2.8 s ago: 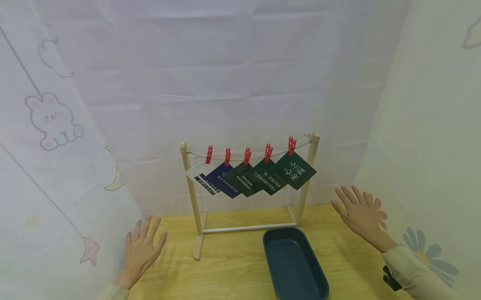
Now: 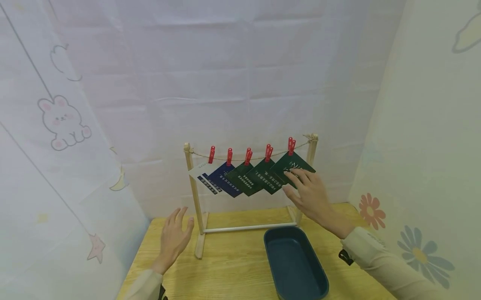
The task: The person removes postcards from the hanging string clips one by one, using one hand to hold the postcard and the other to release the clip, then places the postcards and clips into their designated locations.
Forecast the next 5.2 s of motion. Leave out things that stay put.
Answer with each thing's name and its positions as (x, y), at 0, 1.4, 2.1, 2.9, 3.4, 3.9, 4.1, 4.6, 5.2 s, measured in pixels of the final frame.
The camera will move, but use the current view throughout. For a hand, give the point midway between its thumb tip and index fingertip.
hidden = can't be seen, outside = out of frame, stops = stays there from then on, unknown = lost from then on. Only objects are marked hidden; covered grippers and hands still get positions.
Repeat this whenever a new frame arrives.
left hand: (194, 214) (206, 205) (211, 200) (213, 195) (213, 192) (213, 194) stops
right hand: (290, 181) (250, 184) (227, 166) (212, 158) (212, 152) (215, 155) (216, 158) (220, 162) (219, 158)

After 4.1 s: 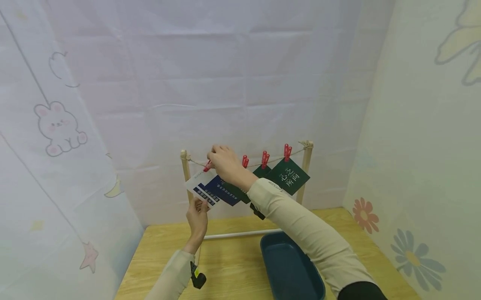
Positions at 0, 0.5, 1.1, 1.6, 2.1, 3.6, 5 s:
white postcard with blue stripes: (201, 187) (201, 189) (201, 189) (202, 188) (201, 189) (201, 202) (204, 222)
red clip: (208, 166) (207, 169) (207, 168) (209, 169) (209, 167) (211, 176) (232, 209)
left hand: (209, 201) (208, 202) (208, 202) (208, 202) (207, 202) (203, 216) (204, 236)
right hand: (212, 164) (217, 168) (215, 164) (218, 165) (220, 161) (222, 172) (243, 208)

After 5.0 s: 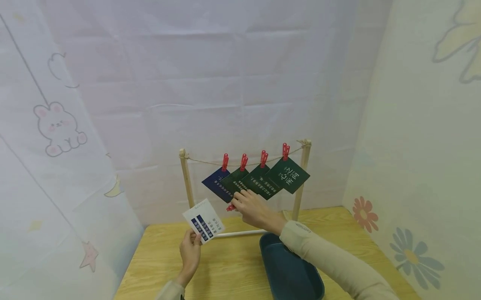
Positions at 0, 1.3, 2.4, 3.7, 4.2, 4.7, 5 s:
white postcard with blue stripes: (204, 221) (216, 244) (225, 267) (227, 276) stops
red clip: (231, 208) (264, 229) (275, 245) (276, 250) stops
left hand: (204, 234) (213, 256) (218, 279) (221, 285) (220, 284) (218, 282) (217, 276)
right hand: (241, 207) (271, 232) (285, 246) (285, 251) (287, 250) (289, 248) (288, 244)

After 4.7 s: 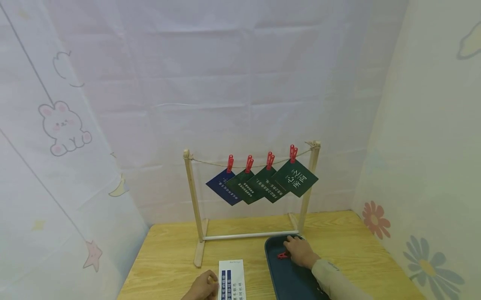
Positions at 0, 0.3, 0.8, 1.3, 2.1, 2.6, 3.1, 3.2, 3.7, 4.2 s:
left hand: (221, 286) (220, 280) (222, 269) (225, 264) (224, 255) (226, 244) (226, 226) (227, 224) (231, 212) (232, 204)
right hand: (295, 253) (294, 249) (294, 237) (288, 228) (271, 216) (263, 207) (251, 194) (249, 192) (243, 177) (232, 163)

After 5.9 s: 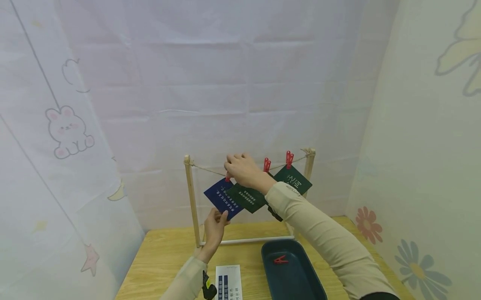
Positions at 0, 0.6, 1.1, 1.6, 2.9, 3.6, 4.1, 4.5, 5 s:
dark blue postcard: (223, 198) (223, 199) (223, 198) (222, 197) (222, 197) (223, 202) (222, 204) (223, 206) (223, 210)
red clip: (228, 178) (228, 178) (228, 176) (228, 175) (229, 170) (230, 180) (230, 187) (232, 191) (234, 198)
left hand: (231, 213) (230, 214) (230, 213) (229, 212) (230, 212) (229, 218) (228, 220) (228, 221) (227, 226)
right hand: (232, 174) (234, 175) (235, 174) (237, 172) (238, 169) (237, 181) (238, 188) (238, 193) (241, 200)

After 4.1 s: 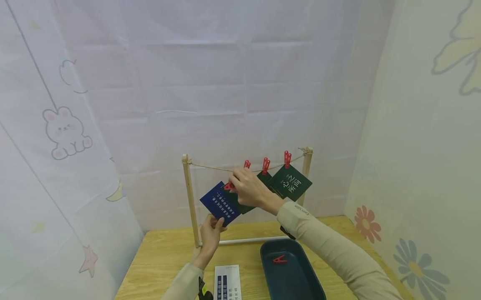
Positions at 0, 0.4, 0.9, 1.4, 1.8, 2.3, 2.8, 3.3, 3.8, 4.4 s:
dark blue postcard: (220, 204) (221, 206) (222, 210) (220, 215) (220, 219) (219, 224) (220, 227) (220, 229) (219, 231) (218, 237)
red clip: (228, 187) (230, 191) (232, 197) (235, 202) (237, 208) (241, 216) (247, 223) (254, 228) (258, 233) (264, 239)
left hand: (226, 220) (227, 222) (226, 226) (223, 231) (223, 235) (221, 241) (222, 244) (222, 246) (220, 249) (218, 254)
right hand: (236, 187) (237, 192) (239, 200) (244, 202) (244, 207) (248, 215) (255, 221) (261, 227) (266, 232) (272, 239)

